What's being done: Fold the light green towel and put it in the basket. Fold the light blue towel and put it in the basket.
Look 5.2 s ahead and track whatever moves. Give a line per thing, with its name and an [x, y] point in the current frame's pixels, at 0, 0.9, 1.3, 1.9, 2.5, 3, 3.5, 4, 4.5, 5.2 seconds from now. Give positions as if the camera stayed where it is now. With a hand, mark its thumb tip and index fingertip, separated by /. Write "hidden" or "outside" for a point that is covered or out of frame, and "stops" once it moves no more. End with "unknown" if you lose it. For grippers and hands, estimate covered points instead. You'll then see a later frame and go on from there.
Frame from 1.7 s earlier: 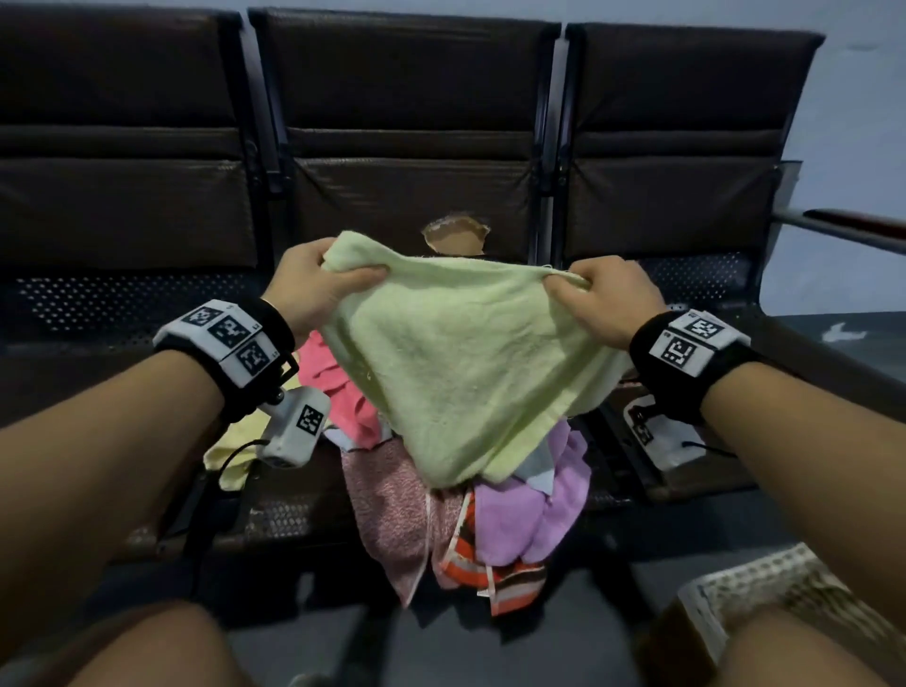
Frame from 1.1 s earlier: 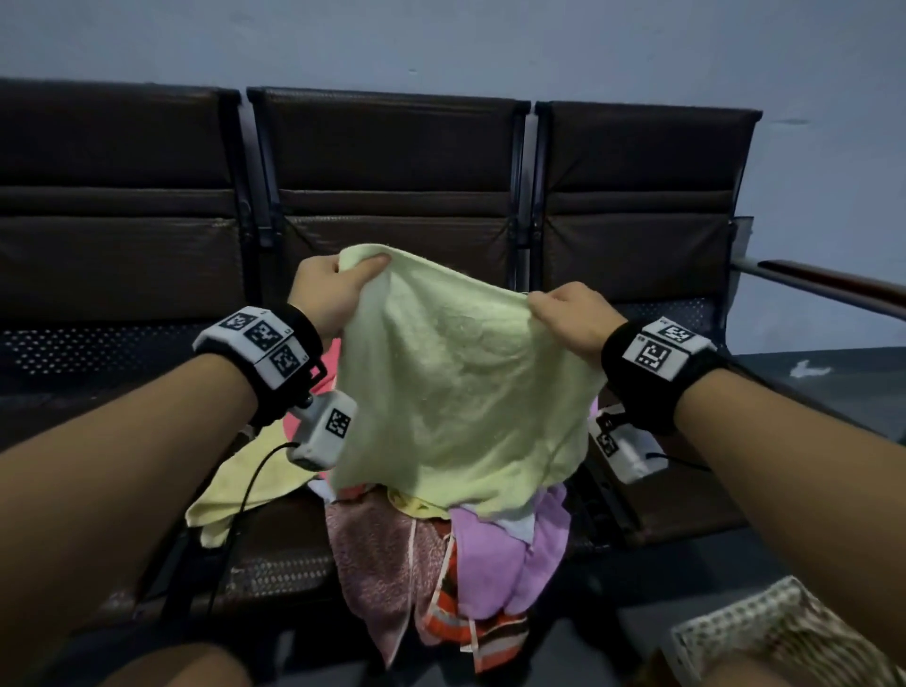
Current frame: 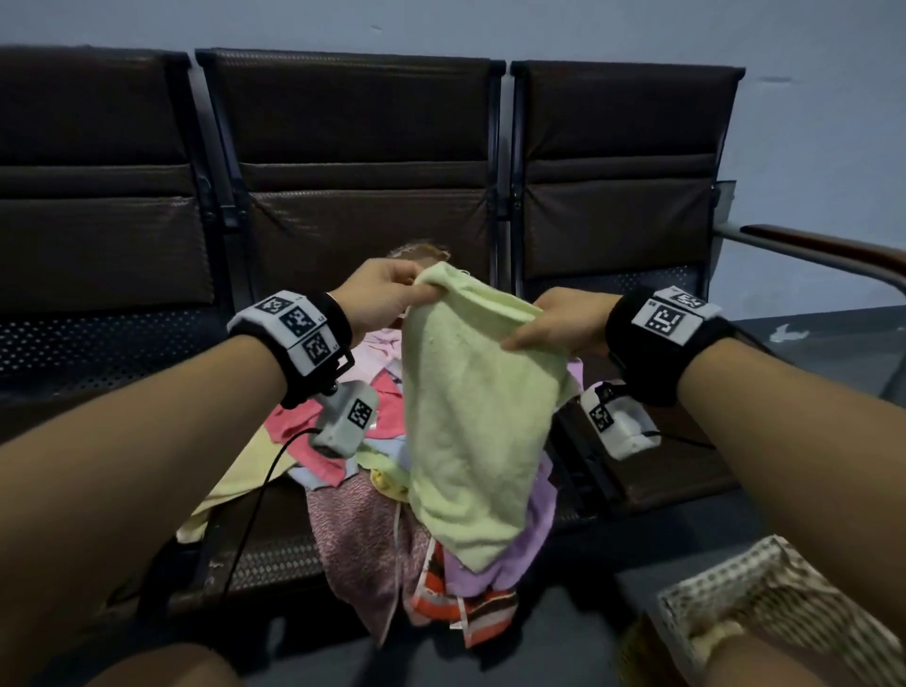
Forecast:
light green towel: [478, 408] [448, 429] [450, 428] [439, 418] [444, 430] [446, 443] [514, 395] [889, 652] outside outside
left hand: [443, 294]/[444, 292] [401, 448]/[400, 446] [407, 381]/[406, 392] [423, 447]/[420, 421] [388, 398]/[397, 411] [403, 473]/[419, 425] [510, 350]/[488, 320] [889, 627]/[865, 636] unknown
right hand: [500, 346]/[515, 352] [494, 453]/[511, 458] [483, 402]/[494, 404] [462, 467]/[461, 428] [484, 413]/[492, 427] [468, 418]/[468, 398] [502, 404]/[501, 395] [898, 644]/[864, 627] outside [841, 682]/outside

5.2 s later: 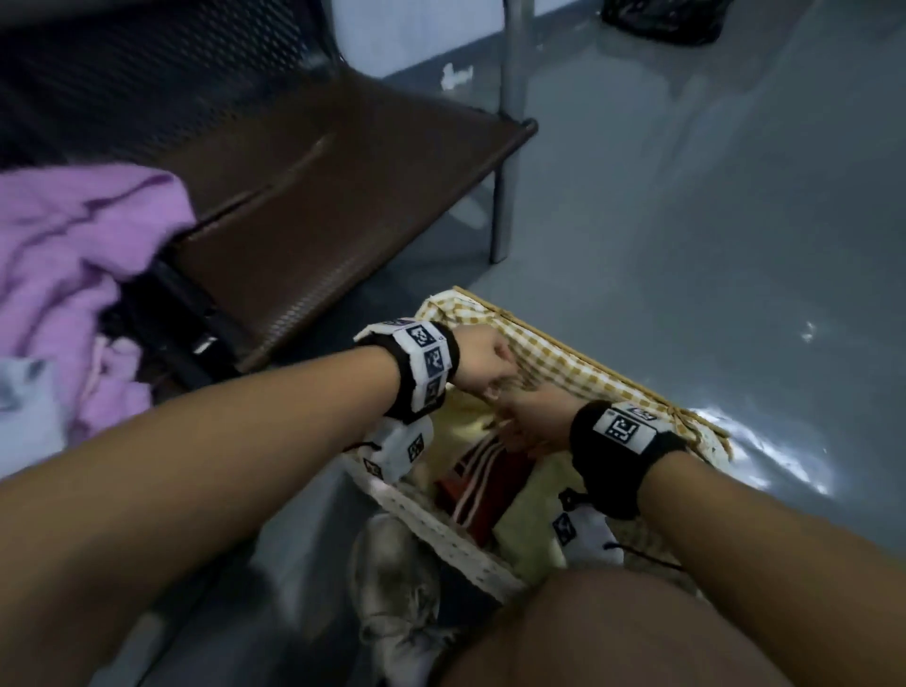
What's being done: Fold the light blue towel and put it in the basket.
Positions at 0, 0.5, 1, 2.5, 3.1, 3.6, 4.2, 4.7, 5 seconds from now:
light blue towel: [25, 411] [25, 411] outside outside outside outside outside outside outside
left hand: [516, 368]/[513, 372] outside outside outside outside outside outside outside outside
right hand: [494, 399]/[497, 422] [40, 315]/[38, 326] outside outside outside outside outside outside outside

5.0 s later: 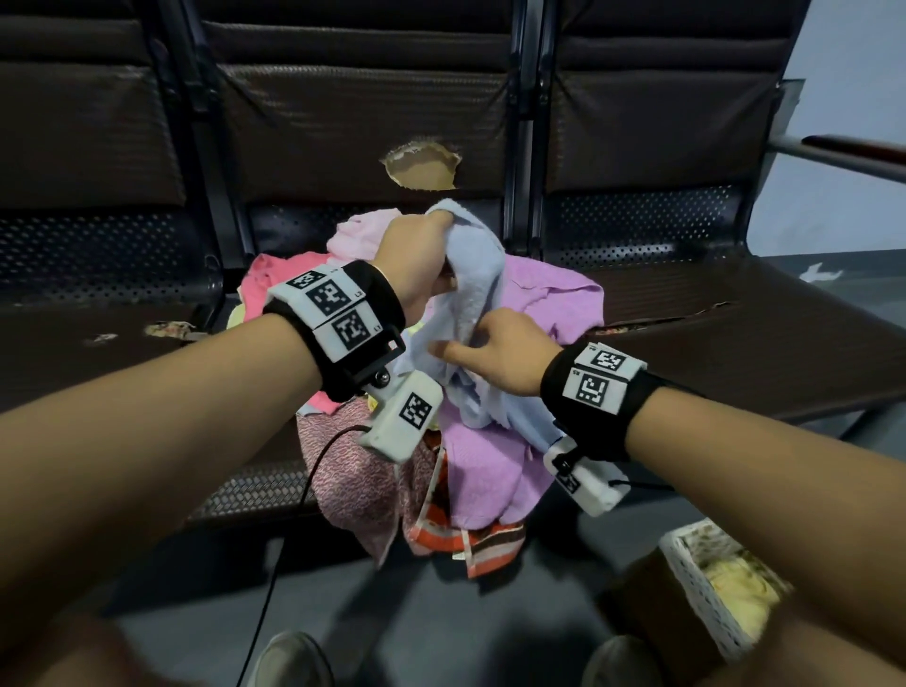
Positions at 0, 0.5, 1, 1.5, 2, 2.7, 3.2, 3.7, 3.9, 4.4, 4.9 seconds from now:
light blue towel: [474, 314] [473, 338] [462, 334] [456, 316] [464, 262] [463, 293] [475, 330] [488, 309] [493, 230] [472, 305] [468, 357]
left hand: [452, 226]/[473, 231] [332, 216]/[357, 210] [339, 227]/[339, 250] [366, 178]/[367, 207] [357, 122]/[342, 112] [413, 141]/[413, 201] [439, 256]/[445, 200] [439, 198]/[432, 218] [434, 114]/[441, 122] [420, 310]/[424, 302] [425, 301]/[423, 320]
right hand: [433, 346]/[473, 370] [486, 301]/[512, 315] [544, 312]/[562, 313] [572, 267]/[561, 281] [560, 141]/[585, 180] [518, 231]/[507, 249] [475, 236]/[445, 226] [551, 236]/[550, 242] [564, 137]/[552, 144] [534, 322]/[530, 332] [517, 324]/[515, 334]

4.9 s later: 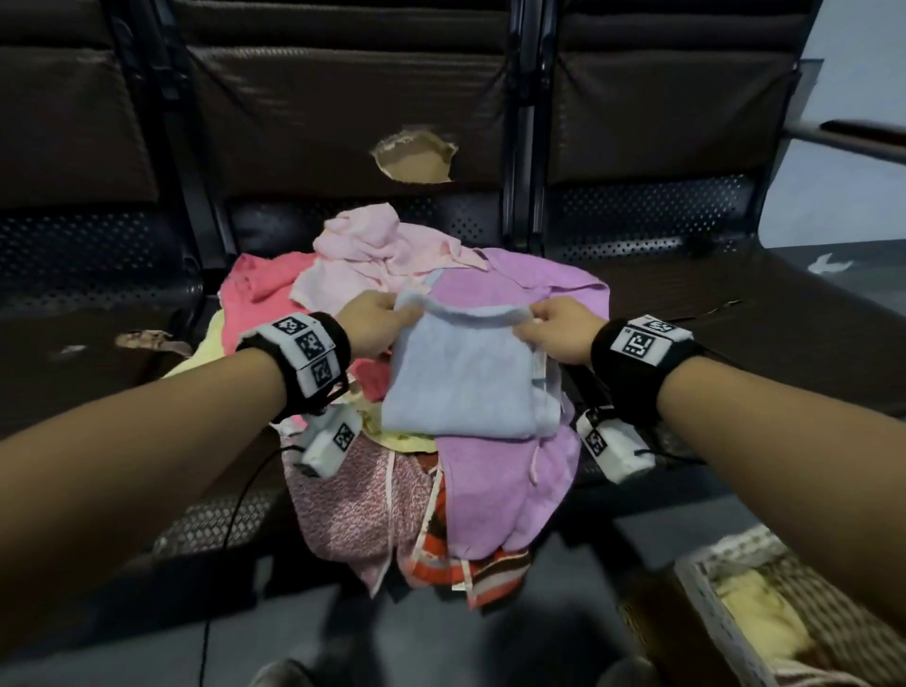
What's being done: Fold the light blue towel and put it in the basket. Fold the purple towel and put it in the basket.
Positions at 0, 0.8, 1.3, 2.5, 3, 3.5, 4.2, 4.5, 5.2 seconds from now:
light blue towel: [467, 368] [457, 357] [457, 382] [877, 543] [814, 582] [765, 613] stops
purple towel: [507, 446] [507, 446] [507, 446] [507, 446] [507, 446] [507, 446] [507, 446] [493, 380] [491, 404]
left hand: [419, 308]/[417, 328] [416, 404]/[426, 372] [408, 353]/[393, 340] [881, 535]/[857, 529] unknown
right hand: [520, 331]/[517, 343] [516, 387]/[506, 383] [505, 359]/[505, 339] [886, 518]/[846, 505] unknown

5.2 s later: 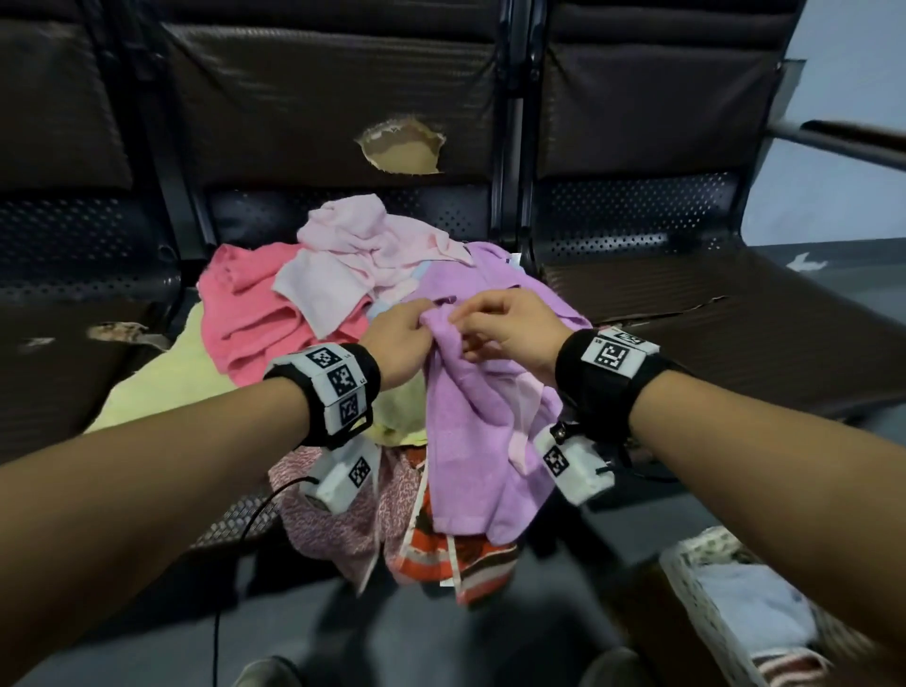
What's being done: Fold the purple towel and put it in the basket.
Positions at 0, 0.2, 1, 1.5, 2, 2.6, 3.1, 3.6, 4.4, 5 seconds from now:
purple towel: [484, 394] [465, 376] [426, 343] [433, 353] [439, 360] [422, 356] [422, 354] [409, 335] [405, 348] [401, 352]
left hand: [426, 328]/[441, 335] [412, 286]/[447, 299] [395, 254]/[392, 272] [348, 274]/[341, 264] [419, 290]/[401, 311] [336, 249]/[342, 274] [383, 238]/[418, 230] [267, 219]/[280, 215] [229, 228]/[237, 274] [215, 247]/[238, 275]
right hand: [460, 328]/[452, 320] [482, 373]/[472, 326] [482, 300]/[488, 311] [460, 270]/[507, 298] [496, 269]/[480, 278] [504, 373]/[478, 394] [384, 334]/[415, 351] [471, 318]/[495, 338] [486, 347]/[515, 371] [518, 363]/[549, 382]

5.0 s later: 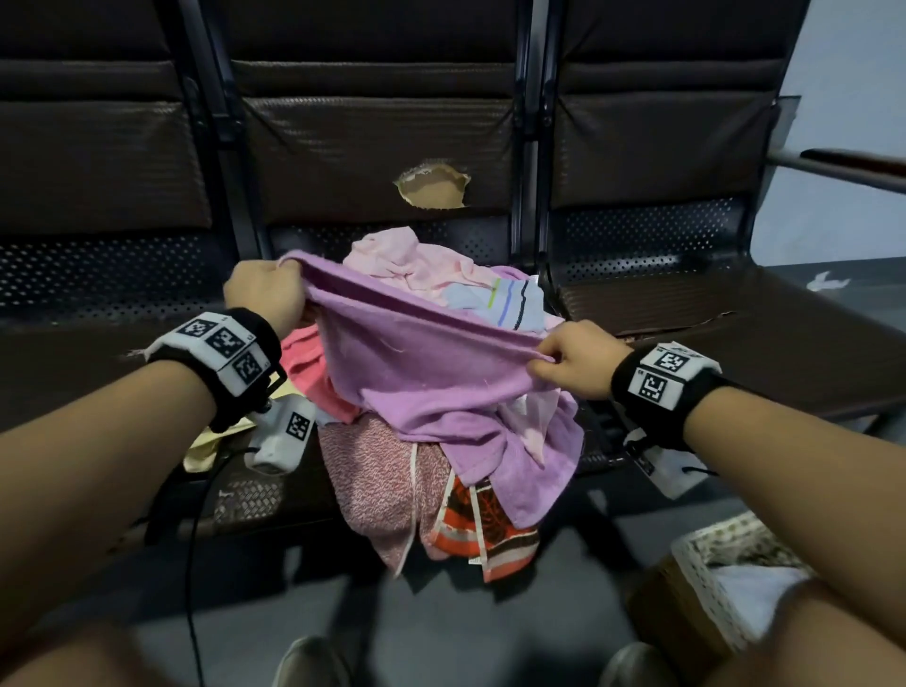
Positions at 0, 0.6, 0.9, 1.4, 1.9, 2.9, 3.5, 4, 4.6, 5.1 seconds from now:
purple towel: [432, 361] [427, 347] [439, 344] [433, 283] [465, 303] [484, 325] [491, 263] [490, 381] [485, 366] [485, 354]
left hand: [292, 270]/[307, 292] [290, 262]/[306, 261] [311, 265]/[309, 238] [272, 103]/[245, 168] [484, 167]/[495, 173] [446, 172]/[433, 180] [428, 234]/[426, 235] [454, 343]/[450, 343] [446, 319]/[434, 313] [438, 368]/[433, 375]
right hand: [533, 363]/[561, 379] [561, 295]/[545, 270] [577, 283]/[549, 296] [536, 166]/[554, 200] [484, 149]/[471, 174] [552, 212]/[555, 226] [544, 258]/[542, 273] [536, 379]/[543, 386] [521, 353]/[527, 339] [531, 383]/[530, 386]

